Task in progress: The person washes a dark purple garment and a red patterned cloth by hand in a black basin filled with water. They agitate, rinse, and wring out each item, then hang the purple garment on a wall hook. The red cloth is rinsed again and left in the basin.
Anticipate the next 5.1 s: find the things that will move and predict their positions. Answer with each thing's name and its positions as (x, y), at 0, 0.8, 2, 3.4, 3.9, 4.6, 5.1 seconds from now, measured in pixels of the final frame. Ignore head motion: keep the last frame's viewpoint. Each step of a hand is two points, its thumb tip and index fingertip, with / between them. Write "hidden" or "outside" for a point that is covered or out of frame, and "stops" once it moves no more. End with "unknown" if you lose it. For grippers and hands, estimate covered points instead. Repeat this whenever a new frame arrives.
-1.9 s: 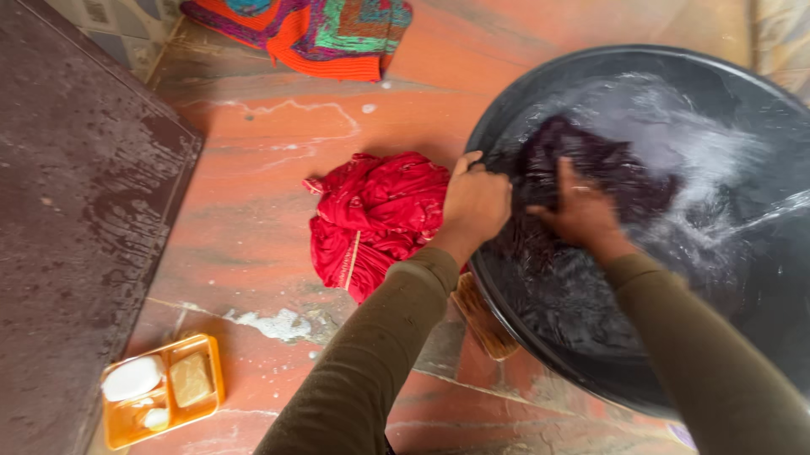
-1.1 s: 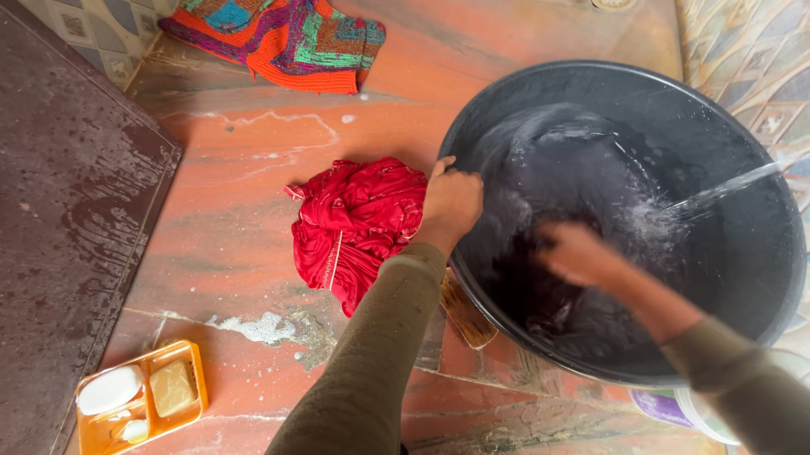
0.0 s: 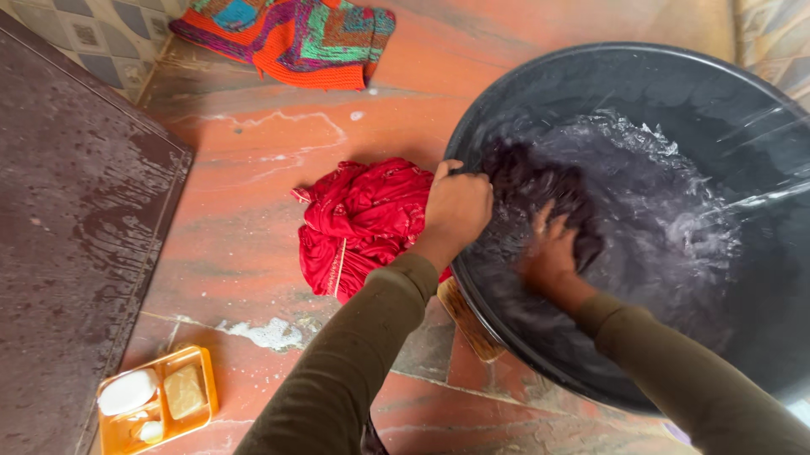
dark purple garment: (544, 200) (704, 176) (605, 224) outside (613, 233) (623, 186) (634, 226)
left hand: (486, 186)/(479, 196) (604, 183)/(609, 155) (588, 255)/(587, 195) outside (608, 231)/(608, 184) (558, 273)/(578, 187) (525, 263)/(532, 227)
right hand: (523, 252)/(538, 223) outside (625, 219)/(648, 177) outside (619, 248)/(649, 189) (609, 227)/(622, 172) (628, 280)/(677, 258)

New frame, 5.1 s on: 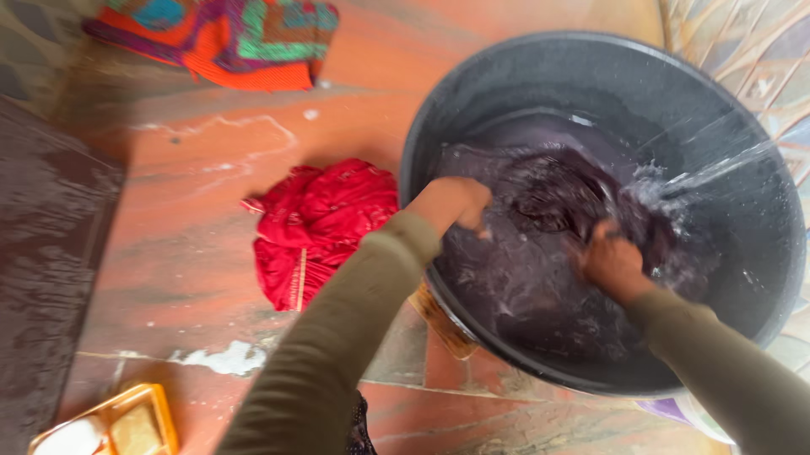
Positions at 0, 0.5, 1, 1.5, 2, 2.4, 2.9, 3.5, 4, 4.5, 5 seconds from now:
dark purple garment: (576, 200) (535, 241) (529, 219) (512, 220) (576, 155) (535, 230) (522, 175) (532, 193) (535, 196) (496, 222) (505, 126)
left hand: (481, 239)/(485, 205) (468, 194)/(450, 193) (466, 189)/(442, 203) (464, 183)/(442, 198) (463, 183)/(440, 200) (461, 179)/(439, 193) (462, 174)/(443, 193) (459, 175)/(439, 191) (459, 174)/(439, 192) (478, 148)/(471, 153) (436, 76)/(498, 85)
right hand: (575, 249)/(614, 225) (468, 211)/(488, 214) (550, 194)/(593, 211) (457, 236)/(479, 237) (564, 207)/(577, 193) (505, 222)/(506, 216) (573, 159)/(575, 163) (517, 235)/(517, 236) (520, 251)/(531, 183) (508, 193)/(515, 173) (556, 100)/(553, 78)

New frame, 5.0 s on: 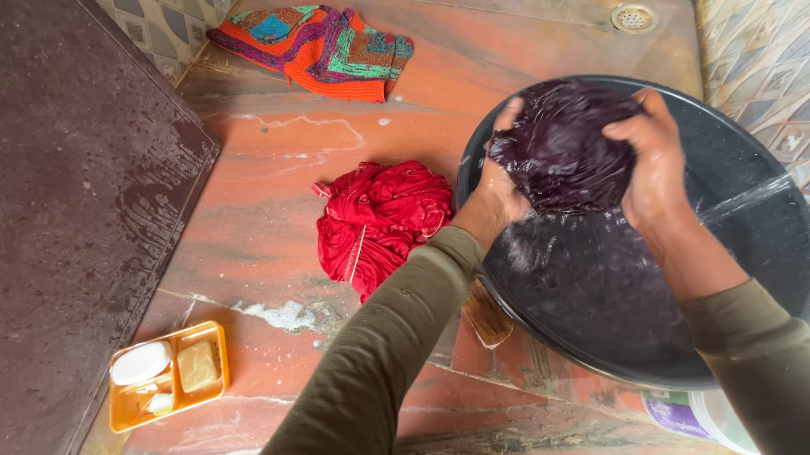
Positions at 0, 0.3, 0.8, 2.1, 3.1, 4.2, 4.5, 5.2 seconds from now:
dark purple garment: (567, 145) (575, 182) (616, 219) (683, 179) (756, 126) (803, 223) (771, 198) (719, 212)
left hand: (514, 98)/(563, 113) (581, 142)/(562, 138) (686, 172)/(678, 164) (775, 89)/(779, 45) (528, 118)/(526, 112) (645, 177)/(636, 179) (636, 73)/(620, 89) (551, 134)/(558, 94)
right hand: (617, 127)/(616, 109) (635, 174)/(626, 163) (640, 249)/(648, 245) outside outside outside outside outside

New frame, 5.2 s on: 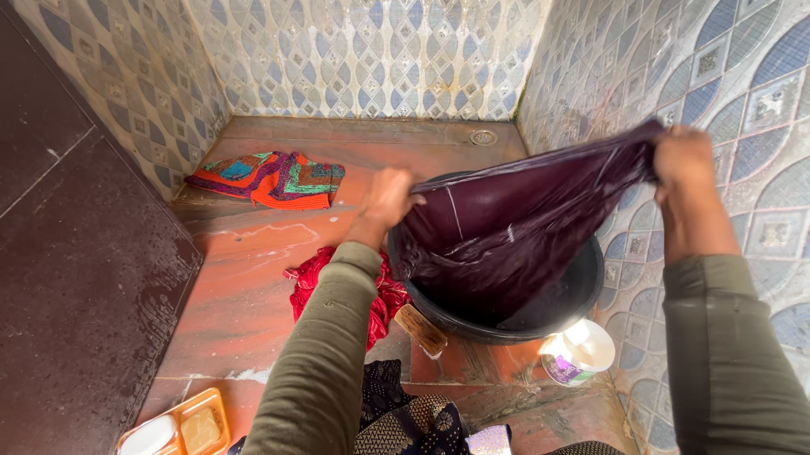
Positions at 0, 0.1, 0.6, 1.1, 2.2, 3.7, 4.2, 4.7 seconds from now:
dark purple garment: (513, 227) (514, 215) (512, 219) (506, 182) (477, 268) (495, 217) (504, 168) (537, 241)
left hand: (422, 201)/(420, 181) (398, 203)/(401, 190) (403, 162)/(412, 155) (401, 107)/(408, 80) (461, 261)/(459, 238) (513, 149)/(509, 114) (511, 267)/(492, 238) (460, 268)/(460, 242)
right hand: (658, 139)/(653, 147) (669, 120)/(663, 122) (734, 89)/(738, 87) (757, 92)/(752, 82) (482, 266)/(483, 248) (513, 153)/(513, 144) (564, 56)/(573, 34) (619, 164)/(618, 157)

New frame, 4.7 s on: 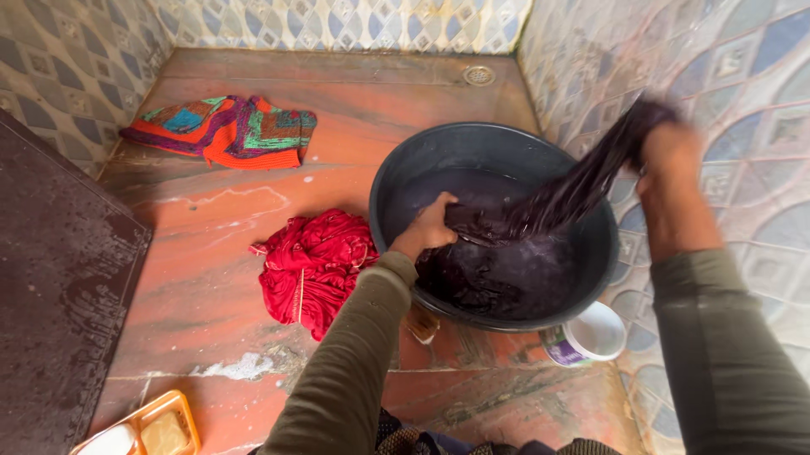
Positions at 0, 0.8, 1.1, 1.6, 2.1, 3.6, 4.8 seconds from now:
dark purple garment: (544, 209) (441, 265) (446, 261) (441, 274) (505, 187) (496, 194) (490, 185)
left hand: (453, 238)/(453, 207) (431, 250)/(442, 233) (440, 221)/(430, 226) (439, 256)/(449, 246) (532, 150)/(518, 133) (506, 194)/(496, 201) (472, 215)/(472, 211)
right hand: (653, 115)/(652, 106) (445, 271)/(453, 239) (453, 260)/(458, 228) (458, 279)/(459, 242) (481, 204)/(482, 179) (493, 187)/(497, 151) (500, 189)/(504, 158)

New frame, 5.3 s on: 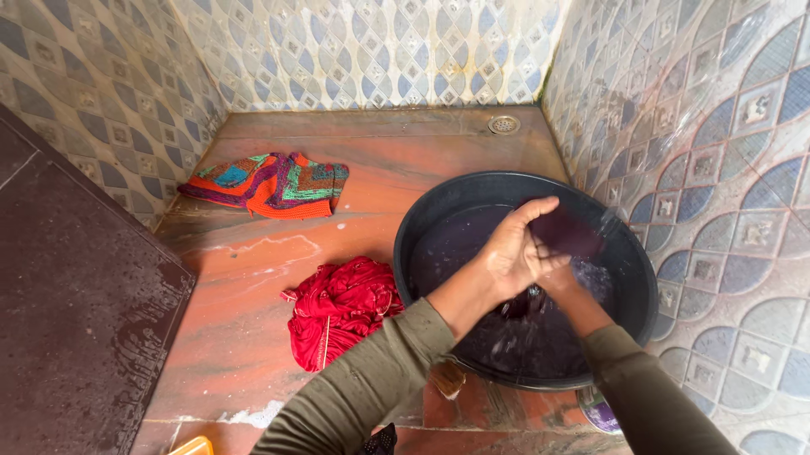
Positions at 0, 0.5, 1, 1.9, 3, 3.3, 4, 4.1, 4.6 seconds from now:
dark purple garment: (551, 246) (504, 263) (501, 252) (508, 269) (549, 211) (536, 207) (538, 142) (572, 147) (591, 174)
left hand: (547, 202)/(554, 213) (483, 247)/(502, 220) (500, 267)/(501, 259) (487, 208)/(502, 221) (483, 221)/(493, 241) (497, 217)/(483, 222) (550, 110)/(538, 99) (580, 120)/(568, 109) (566, 80)/(562, 85)
right hand: (507, 237)/(517, 213) (499, 277)/(492, 249) (513, 239)/(513, 216) (484, 216)/(497, 217) (500, 215)/(504, 226) (506, 217)/(510, 218) (561, 162)/(575, 119) (565, 158)/(572, 129) (680, 126)/(670, 113)

